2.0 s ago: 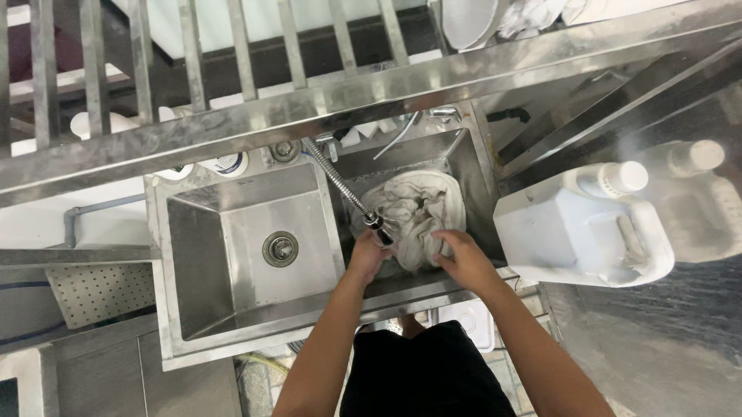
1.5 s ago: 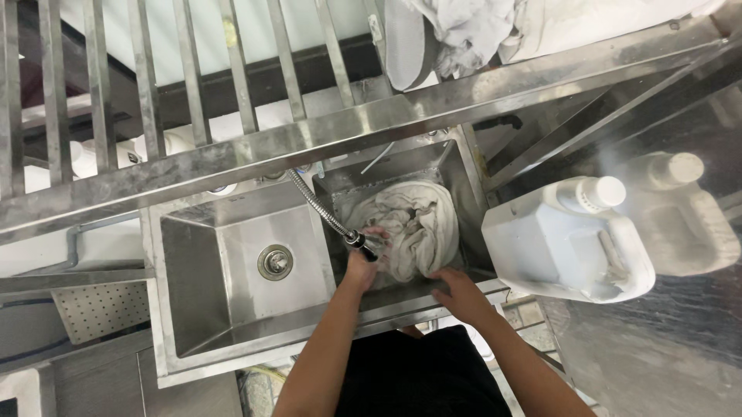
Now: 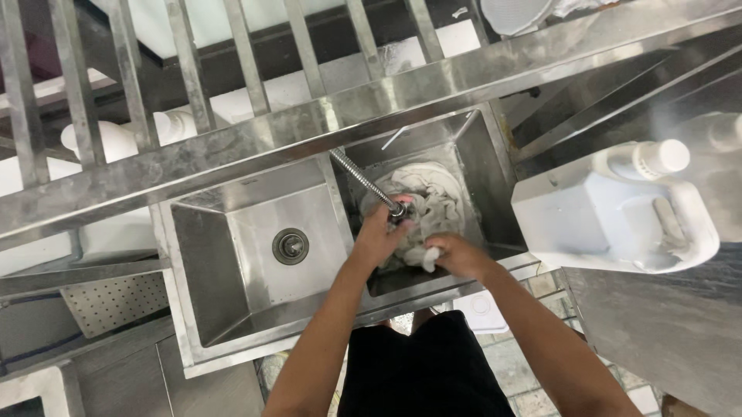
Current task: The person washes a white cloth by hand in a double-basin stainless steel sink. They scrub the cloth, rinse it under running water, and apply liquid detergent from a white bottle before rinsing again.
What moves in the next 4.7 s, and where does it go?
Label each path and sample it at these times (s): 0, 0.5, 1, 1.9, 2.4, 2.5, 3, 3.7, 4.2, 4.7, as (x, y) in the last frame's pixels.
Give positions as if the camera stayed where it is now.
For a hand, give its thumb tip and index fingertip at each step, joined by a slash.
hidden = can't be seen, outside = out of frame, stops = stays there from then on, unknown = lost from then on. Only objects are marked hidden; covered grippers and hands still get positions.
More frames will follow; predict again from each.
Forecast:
white cloth with yellow patch: (422, 215) (437, 216) (436, 218) (444, 224) stops
flexible chrome faucet sprayer: (398, 212) (406, 193) (391, 206) (408, 209) (428, 170) (418, 174) (404, 187) (377, 223) (393, 238) (412, 225)
left hand: (413, 223)/(408, 199) (428, 208)/(420, 190) (409, 218)/(406, 203) (434, 232)/(432, 208) (440, 181)/(439, 164) (428, 185)/(429, 167) (411, 197)/(413, 180) (381, 229)/(385, 221) (403, 257)/(409, 237) (434, 239)/(430, 211)
right hand: (436, 263)/(428, 249) (458, 245)/(461, 214) (442, 254)/(440, 229) (445, 269)/(452, 268) stops

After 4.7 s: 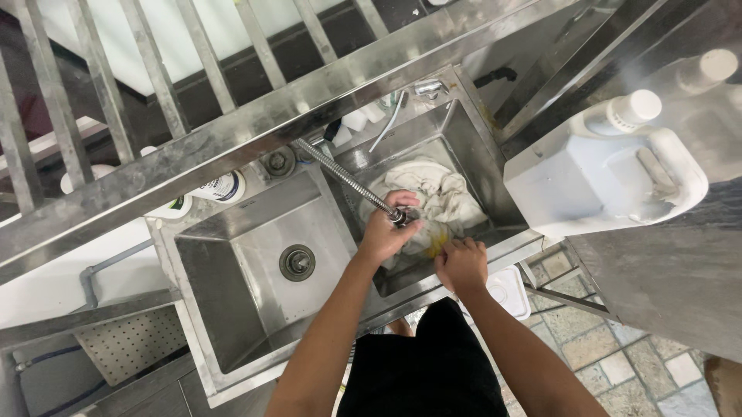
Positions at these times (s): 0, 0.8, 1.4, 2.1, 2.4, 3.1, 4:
white cloth with yellow patch: (427, 208) (427, 208) (422, 205) (433, 217) (410, 223) (424, 211) (426, 205)
flexible chrome faucet sprayer: (400, 217) (409, 176) (415, 186) stops
left hand: (421, 223)/(412, 198) (439, 184)/(429, 166) (422, 238)/(406, 199) (429, 229)/(412, 220) (419, 228)/(415, 204) (443, 254)/(440, 213) (402, 192)/(385, 177)
right hand: (442, 256)/(446, 257) (440, 256)/(446, 257) (439, 255)/(445, 255) (442, 258)/(447, 246) (443, 209)/(429, 211) (470, 238)/(475, 226) (475, 238)/(479, 239)

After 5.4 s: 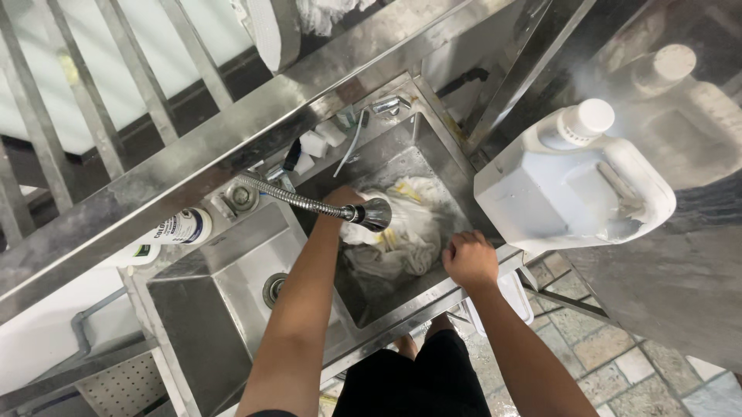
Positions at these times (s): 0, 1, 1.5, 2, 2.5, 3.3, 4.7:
white cloth with yellow patch: (394, 229) (398, 241) (397, 234) (374, 242) stops
left hand: (361, 212)/(355, 189) (378, 232)/(363, 223) (412, 246)/(406, 242) (428, 196)/(435, 208) (346, 216)/(360, 232) (294, 320)/(311, 331) (396, 201)/(403, 195)
right hand: (450, 251)/(455, 250) (450, 253)/(455, 252) (451, 257)/(457, 256) (450, 257)/(458, 256) (412, 216)/(396, 227) (400, 194)/(388, 199) (397, 197)/(388, 206)

